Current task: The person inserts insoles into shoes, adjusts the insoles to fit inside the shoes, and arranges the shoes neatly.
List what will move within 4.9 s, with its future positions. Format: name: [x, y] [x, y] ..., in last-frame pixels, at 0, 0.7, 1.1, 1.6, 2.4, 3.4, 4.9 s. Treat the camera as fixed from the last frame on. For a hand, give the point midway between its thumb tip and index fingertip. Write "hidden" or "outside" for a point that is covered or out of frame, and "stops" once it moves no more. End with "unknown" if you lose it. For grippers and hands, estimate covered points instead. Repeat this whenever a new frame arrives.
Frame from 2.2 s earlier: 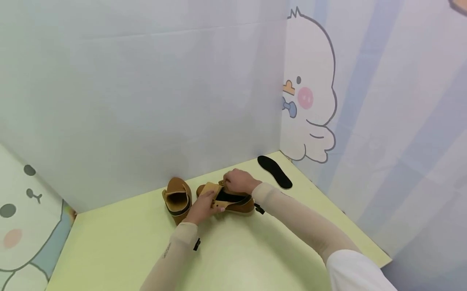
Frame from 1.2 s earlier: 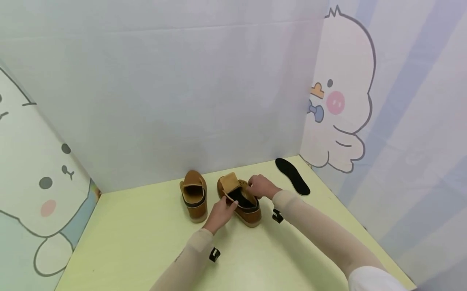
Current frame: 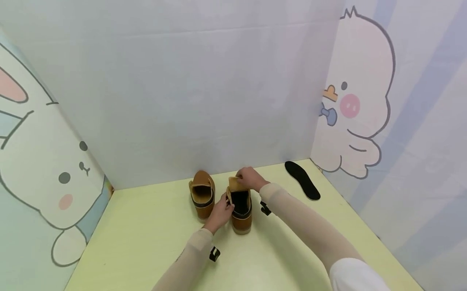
brown leather shoe: [240, 205] [240, 205] [240, 204] [241, 203] [238, 200] [237, 200] [169, 185]
black insole: [240, 202] [241, 209] [241, 209] [242, 206] [240, 202] [235, 199] [165, 189]
left hand: [230, 199] [231, 198] [231, 198] [240, 201] [237, 200] [234, 198] [160, 188]
right hand: [237, 181] [244, 203] [241, 204] [253, 202] [253, 211] [256, 209] [258, 214]

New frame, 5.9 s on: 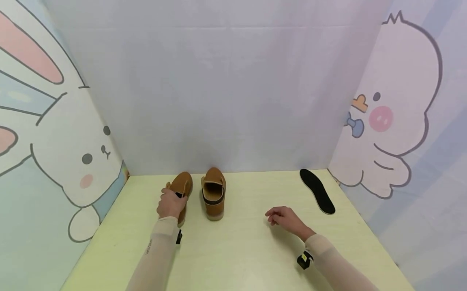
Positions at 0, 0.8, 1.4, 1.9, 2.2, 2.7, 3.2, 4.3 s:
brown leather shoe: [214, 193] [214, 193] [214, 193] [214, 193] [214, 193] [216, 193] [216, 193] [231, 193]
left hand: [174, 198] [178, 192] [175, 183] [201, 180] [205, 189] [209, 188] [215, 188] [230, 189]
right hand: [270, 219] [265, 219] [258, 218] [254, 220] [256, 220] [256, 221] [258, 221] [261, 222]

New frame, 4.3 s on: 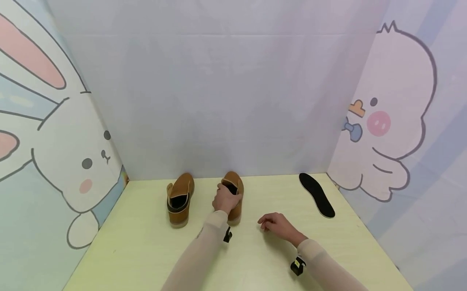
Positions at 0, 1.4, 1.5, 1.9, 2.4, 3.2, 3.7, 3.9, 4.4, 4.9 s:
brown leather shoe: [232, 196] [244, 198] [243, 198] [244, 198] [244, 201] [246, 203] [246, 204] stops
left hand: [231, 193] [230, 190] [225, 189] [216, 192] [220, 192] [247, 193] [236, 188] [230, 189] [224, 197] [238, 197]
right hand: [262, 226] [248, 198] [246, 197] [247, 197] [251, 202] [254, 202] [256, 205] stops

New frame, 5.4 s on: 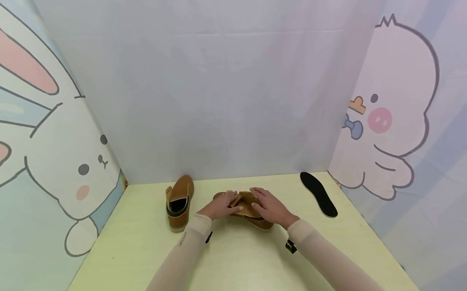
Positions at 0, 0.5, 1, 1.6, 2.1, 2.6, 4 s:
black insole: [319, 194] [319, 194] [319, 194] [319, 194] [319, 194] [319, 194] [298, 199]
right hand: [252, 199] [255, 199] [256, 199] [256, 201] [256, 194] [273, 185] [296, 210]

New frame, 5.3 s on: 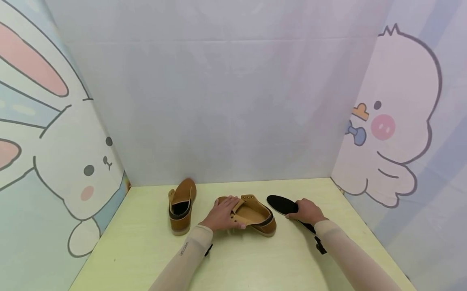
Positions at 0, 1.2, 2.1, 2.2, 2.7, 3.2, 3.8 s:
black insole: [295, 212] [292, 213] [271, 207] [269, 209] [264, 210] [257, 211] [252, 211]
right hand: [293, 216] [291, 214] [277, 212] [275, 214] [269, 214] [261, 213] [256, 214]

